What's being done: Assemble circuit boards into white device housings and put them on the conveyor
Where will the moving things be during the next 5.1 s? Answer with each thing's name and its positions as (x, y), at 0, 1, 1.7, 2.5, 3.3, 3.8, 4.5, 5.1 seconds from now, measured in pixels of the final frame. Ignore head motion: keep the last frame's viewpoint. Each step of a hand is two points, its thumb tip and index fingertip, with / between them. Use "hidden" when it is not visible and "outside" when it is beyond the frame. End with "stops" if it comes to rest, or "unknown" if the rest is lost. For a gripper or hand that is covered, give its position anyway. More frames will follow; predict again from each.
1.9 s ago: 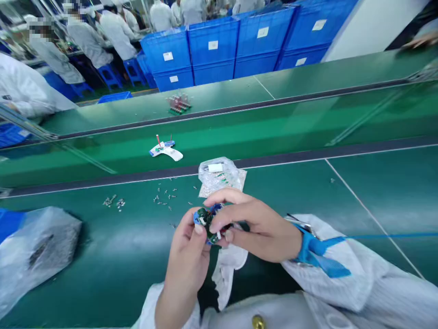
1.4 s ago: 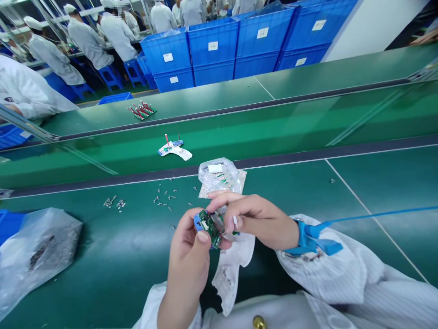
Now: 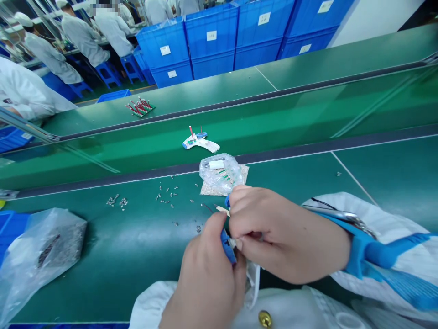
white device housing with circuit board and blue trim: (244, 265) (304, 105) stops
white device housing with circuit board and blue trim: (201, 143) (215, 137) (228, 235) (213, 217) (212, 214) (224, 221) (230, 232) (230, 244)
left hand: (234, 247)/(227, 214) (230, 245)/(234, 225) (217, 208)/(213, 219) (215, 218)/(202, 203) (202, 204)/(200, 198) (213, 223)/(202, 198) (220, 231)/(215, 200) (222, 233)/(219, 201)
right hand: (241, 233)/(268, 246) (221, 143)/(224, 139) (248, 196)/(243, 202) (207, 210)/(212, 219) (218, 211)/(210, 218) (228, 197)/(229, 213) (230, 218)/(244, 240) (235, 221)/(255, 236)

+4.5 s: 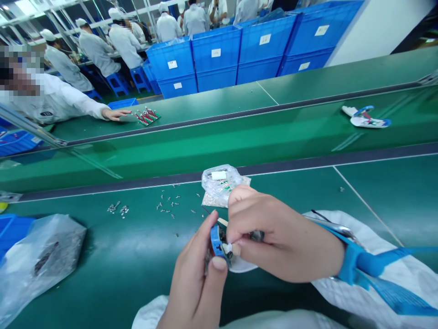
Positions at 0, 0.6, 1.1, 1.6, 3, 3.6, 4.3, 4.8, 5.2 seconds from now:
white device housing with circuit board and blue trim: (234, 250) (233, 261) (233, 259) (247, 259) (317, 150) stops
left hand: (223, 247)/(217, 213) (225, 249)/(222, 215) (232, 252)/(218, 221) (239, 261)/(224, 220) (155, 258)/(158, 248) (182, 233)/(180, 233) (205, 246)/(205, 236) (195, 251)/(196, 237) (195, 249)/(203, 244)
right hand: (233, 234)/(247, 258) (237, 236)/(258, 254) (239, 241)/(261, 259) (242, 241)/(261, 261) (287, 194)/(287, 197) (283, 198)/(283, 199) stops

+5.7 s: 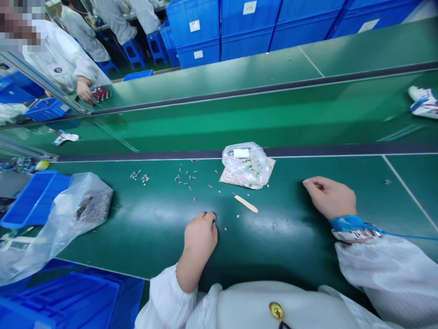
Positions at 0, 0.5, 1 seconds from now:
left hand: (210, 224)/(215, 221) (200, 219)/(203, 211) (207, 228)/(210, 218)

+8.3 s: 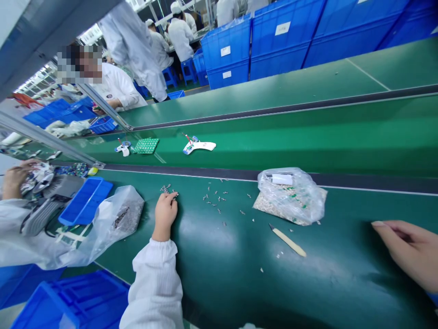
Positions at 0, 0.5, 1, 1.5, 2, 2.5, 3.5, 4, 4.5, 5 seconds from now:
bunch of small white plastic scraps: hidden hidden hidden (191, 224) (191, 224) (191, 224) (191, 224) (191, 224) (190, 243) (188, 266)
left hand: (179, 196)/(176, 191) (180, 200)/(177, 193) (189, 200)/(187, 193) (187, 235)/(183, 223) (187, 202)/(182, 194) (189, 204)/(186, 195) (172, 196)/(169, 189) (189, 215)/(187, 206) (170, 295)/(173, 294) (199, 285)/(200, 272)

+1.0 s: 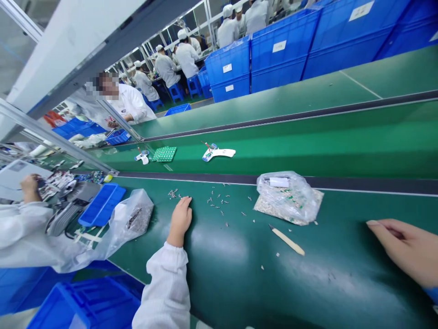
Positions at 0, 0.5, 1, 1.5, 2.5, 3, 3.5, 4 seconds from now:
bunch of small white plastic scraps: hidden (197, 224) (197, 224) (197, 224) (197, 224) (197, 224) (195, 242) (194, 264)
left hand: (194, 204)/(193, 197) (193, 235)/(189, 224) (192, 205)/(188, 198) (195, 207)/(192, 199) (179, 200)/(176, 193) (194, 217)/(193, 209) (177, 292)/(180, 291) (204, 286)/(205, 273)

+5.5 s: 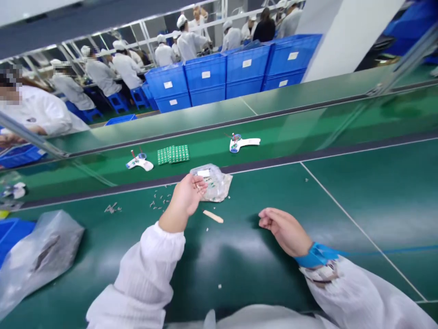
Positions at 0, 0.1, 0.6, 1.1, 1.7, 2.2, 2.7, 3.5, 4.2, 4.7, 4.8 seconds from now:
white device housing with circuit board and blue trim: (244, 143) (244, 143) (249, 138) (249, 160) (217, 180) (215, 191) (215, 188) (211, 191) (217, 192) stops
left hand: (191, 174)/(200, 179) (200, 164)/(205, 168) (197, 182)/(200, 186) (229, 190)/(217, 167) (207, 186)/(198, 174) (204, 197)/(202, 183) (200, 185)/(198, 174) (196, 183)/(193, 173) (205, 188)/(205, 176) (209, 194)/(208, 177) (207, 194)/(207, 177)
right hand: (263, 208)/(260, 216) (276, 202)/(272, 211) (251, 135)/(252, 133) (250, 185)/(237, 191) (230, 170)/(225, 187) (206, 187)/(211, 193) (212, 180)/(208, 183) (209, 178)/(212, 186) (215, 184)/(217, 196) (218, 184)/(222, 197) (218, 184)/(222, 197)

